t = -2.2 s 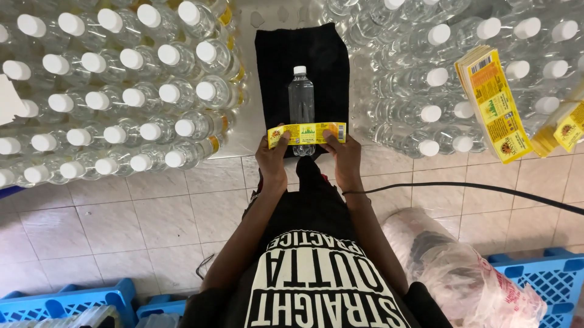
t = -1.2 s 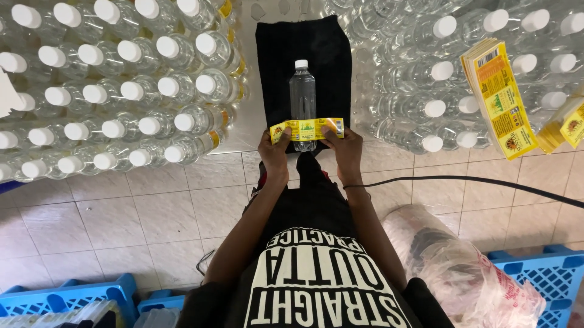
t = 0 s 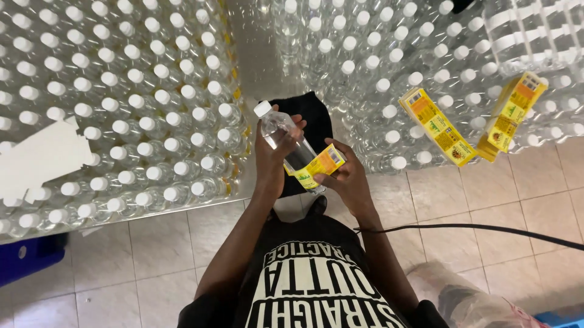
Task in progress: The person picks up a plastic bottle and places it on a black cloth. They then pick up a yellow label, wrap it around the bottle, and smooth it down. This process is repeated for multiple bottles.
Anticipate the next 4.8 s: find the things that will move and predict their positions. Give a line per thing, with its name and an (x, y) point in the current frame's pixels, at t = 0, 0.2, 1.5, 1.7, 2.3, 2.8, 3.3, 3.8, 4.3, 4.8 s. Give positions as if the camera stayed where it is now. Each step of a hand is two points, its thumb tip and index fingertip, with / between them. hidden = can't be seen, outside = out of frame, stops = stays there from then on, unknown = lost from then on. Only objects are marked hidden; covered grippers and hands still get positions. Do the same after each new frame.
clear plastic bottle with white cap: (291, 148) (286, 135) (356, 144) (335, 165) (284, 212) (267, 183) (246, 166) (239, 162) stops
yellow label: (315, 169) (313, 151) (310, 135) (301, 145) (271, 175) (258, 186) hidden hidden hidden hidden
clear plastic bottle with white cap: hidden hidden hidden hidden hidden hidden hidden hidden (387, 164) (368, 169)
left hand: (300, 133)/(274, 105) (299, 112)/(263, 102) (302, 171)/(303, 144) (309, 168)/(300, 145) (299, 192)/(282, 175) (267, 211)/(257, 193) (266, 198)/(263, 185) (272, 190)/(274, 182) (334, 181)/(337, 174) (360, 192)/(353, 160)
right hand: (313, 180)/(330, 140) (322, 160)/(340, 138) (329, 149)/(368, 129) (304, 169)/(346, 145) (276, 226)/(276, 196) (262, 200)/(277, 170) (246, 177)/(257, 153) (314, 143)/(321, 126) (375, 169)/(402, 153) (358, 179)/(378, 156)

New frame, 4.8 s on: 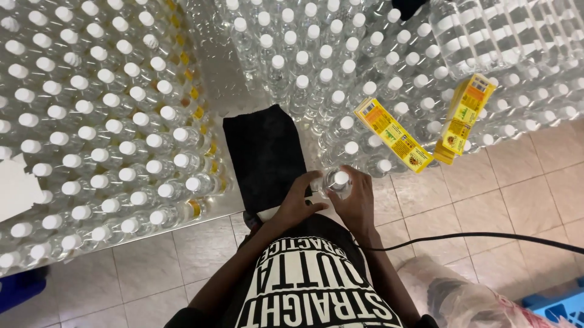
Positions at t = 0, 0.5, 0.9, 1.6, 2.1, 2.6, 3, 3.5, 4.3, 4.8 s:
clear plastic bottle with white cap: (332, 181) (270, 170) stops
yellow label: hidden hidden hidden (398, 137) (310, 172) (307, 178) (294, 179) (241, 160) (278, 187) (279, 179)
white label backing strip: hidden hidden hidden hidden (310, 172) (307, 178) (291, 175) (280, 182) (269, 213) (280, 193)
left hand: (328, 204)/(319, 172) (279, 163)/(259, 164) (276, 161)/(257, 165) (262, 169)/(252, 161) (290, 156)/(289, 145) (289, 174)/(289, 162) (282, 177)/(283, 170) (216, 155)/(219, 151) (255, 184)/(254, 171) (283, 207)/(279, 185)
right hand: (324, 191)/(341, 167) (309, 165)/(325, 137) (360, 173)/(367, 161) (398, 153)/(399, 148) (329, 177)/(333, 167) (292, 178)/(302, 161) (291, 177)/(290, 168) (290, 190)/(290, 186) (290, 183)/(291, 182) (282, 196)/(285, 195)

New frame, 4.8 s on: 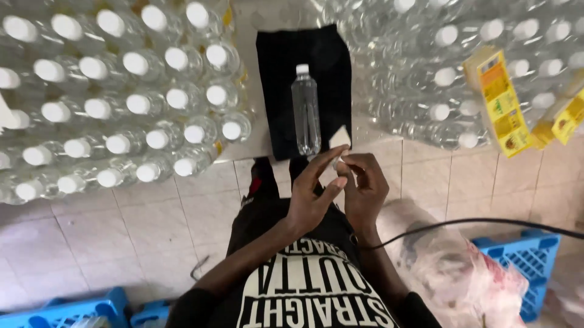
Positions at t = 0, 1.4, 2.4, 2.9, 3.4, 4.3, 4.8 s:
yellow label: (340, 141) (351, 123) (318, 142) (314, 131) stops
right hand: (339, 163)/(342, 161) (369, 153)/(368, 145) (338, 148)/(329, 141) (327, 128)/(327, 129) (325, 131)/(325, 130) stops

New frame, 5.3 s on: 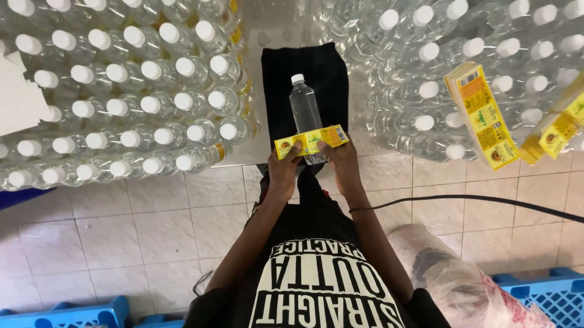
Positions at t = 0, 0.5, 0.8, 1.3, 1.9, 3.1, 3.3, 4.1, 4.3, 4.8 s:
clear plastic bottle with white cap: (307, 118) (311, 127) (294, 116) (295, 165) (353, 179) (338, 184) (316, 185) (229, 158) (224, 152) (217, 155)
yellow label: (311, 141) (354, 173) (349, 147) (328, 202) (306, 171) hidden hidden hidden hidden hidden
left hand: (302, 142)/(297, 143) (329, 153)/(285, 73) (306, 101)/(227, 64) (321, 165)/(286, 117) (381, 204)/(364, 158) (325, 169)/(316, 153) (315, 173)/(305, 157) (258, 170)/(237, 167) (248, 159)/(235, 165) (283, 161)/(279, 156)
right hand: (312, 140)/(326, 131) (337, 187)/(394, 119) (338, 164)/(391, 147) (304, 209)/(347, 148) (342, 201)/(375, 159) (323, 196)/(336, 163) (316, 202)/(318, 172) (243, 172)/(246, 146) (251, 171)/(254, 146) (287, 42)/(302, 15)

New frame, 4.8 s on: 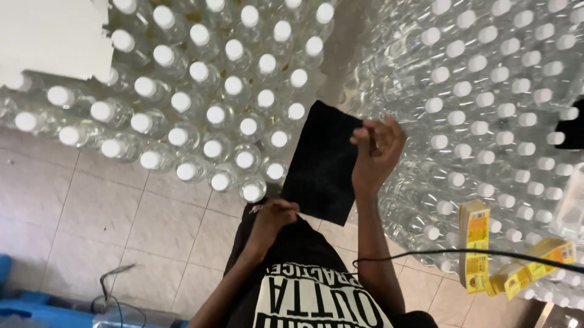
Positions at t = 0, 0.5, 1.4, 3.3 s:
clear plastic bottle with white cap: hidden hidden (431, 112) (345, 199)
left hand: (295, 213)/(292, 204) (292, 228)/(310, 218) (289, 259)/(311, 254) unknown
right hand: (364, 129)/(389, 117) outside (406, 113)/(453, 105) (466, 269)/(473, 263)

